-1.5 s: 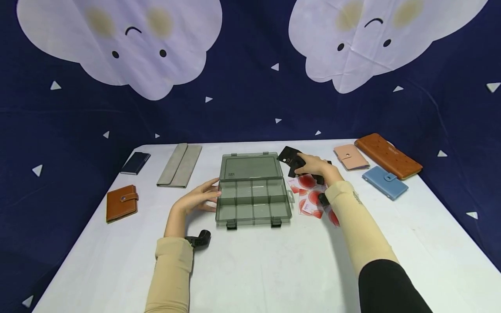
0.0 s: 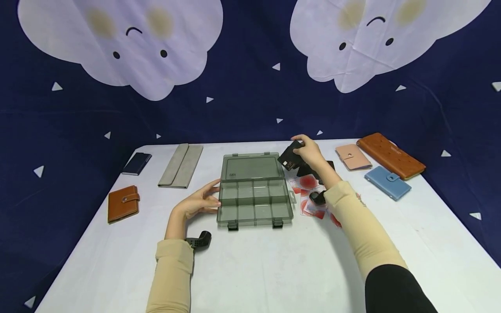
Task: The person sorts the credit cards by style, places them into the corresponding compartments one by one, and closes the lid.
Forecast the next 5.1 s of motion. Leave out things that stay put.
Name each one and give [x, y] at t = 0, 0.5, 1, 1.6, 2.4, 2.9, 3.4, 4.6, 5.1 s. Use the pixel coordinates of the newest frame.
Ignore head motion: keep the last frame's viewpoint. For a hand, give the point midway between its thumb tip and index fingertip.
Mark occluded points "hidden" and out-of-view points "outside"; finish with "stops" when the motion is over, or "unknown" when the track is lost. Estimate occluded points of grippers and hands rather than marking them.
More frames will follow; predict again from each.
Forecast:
black credit card: [291, 153] [254, 168] [237, 188] [236, 192] stops
black credit card: [290, 155] [290, 155] [290, 155] [290, 155] [285, 155] [292, 160] [294, 167] [286, 159] [270, 178]
right hand: [294, 145] [260, 157] [244, 181] [244, 187] [284, 154] [290, 171] [296, 165] [292, 148] [276, 169]

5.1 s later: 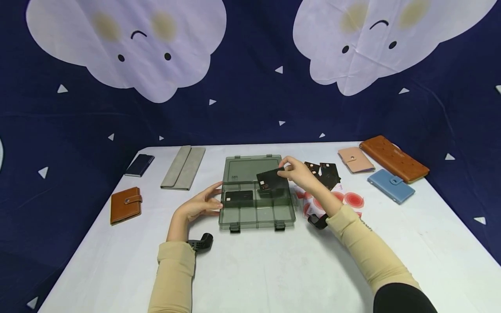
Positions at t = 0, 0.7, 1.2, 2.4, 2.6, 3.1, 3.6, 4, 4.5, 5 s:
black credit card: [272, 180] [271, 193] stops
black credit card: [305, 173] [305, 173] hidden [303, 173] [304, 171] [287, 158] [254, 173] [241, 185] [238, 194] [239, 195]
right hand: [279, 171] [279, 188] [282, 185] [299, 172] [299, 167] [283, 149] [258, 162] [249, 176] [250, 189] [251, 188]

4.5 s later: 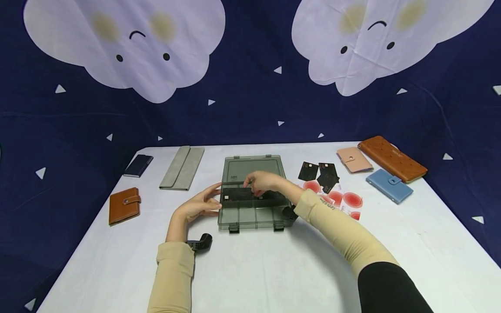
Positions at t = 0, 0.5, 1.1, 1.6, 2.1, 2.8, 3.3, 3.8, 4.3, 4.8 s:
black credit card: [308, 171] [308, 171] [307, 165] [296, 167] [297, 168] [298, 166] [290, 162] [274, 185] [271, 193] [271, 194]
right hand: [249, 189] [251, 188] [302, 178] [298, 173] [305, 173] [307, 165] [300, 161] [283, 179] [280, 190] [280, 188]

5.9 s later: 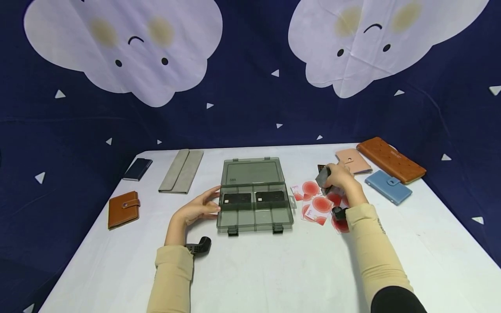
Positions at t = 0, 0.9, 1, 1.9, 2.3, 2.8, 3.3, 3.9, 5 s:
black credit card: [323, 177] [303, 165] [296, 166] [243, 184] [238, 195] stops
black credit card: [321, 168] [321, 168] [321, 168] [321, 168] [321, 168] [321, 168] [321, 168] [313, 167] [306, 170]
right hand: [326, 176] [306, 155] [300, 155] [250, 175] [248, 188] [247, 192] [278, 169] [309, 179] [313, 170]

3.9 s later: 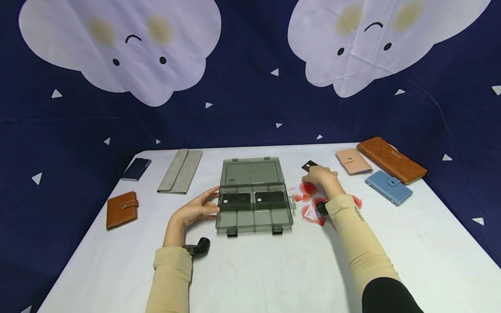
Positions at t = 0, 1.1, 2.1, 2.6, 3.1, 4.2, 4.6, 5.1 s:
black credit card: [312, 168] [306, 170] [280, 175] [270, 195] stops
right hand: [308, 179] [313, 170] [289, 170] [278, 188] [278, 193] [307, 193] [310, 191] [319, 178]

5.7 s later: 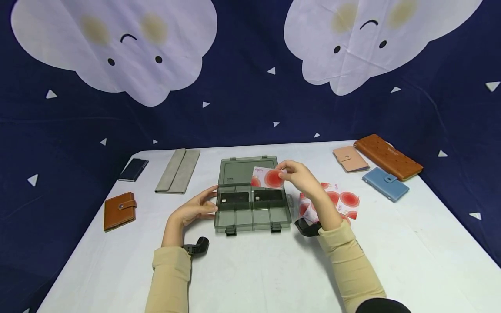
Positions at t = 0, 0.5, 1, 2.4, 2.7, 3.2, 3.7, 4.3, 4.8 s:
red and white credit card: [268, 178] [243, 208] [237, 218] stops
red and white credit card: [312, 210] [312, 210] [312, 210] [317, 209] [316, 209] [316, 207] [316, 194] [287, 188] [269, 212]
right hand: [278, 173] [252, 201] [247, 214] [307, 197] [316, 208] [320, 207] [322, 184] [296, 181] [278, 205]

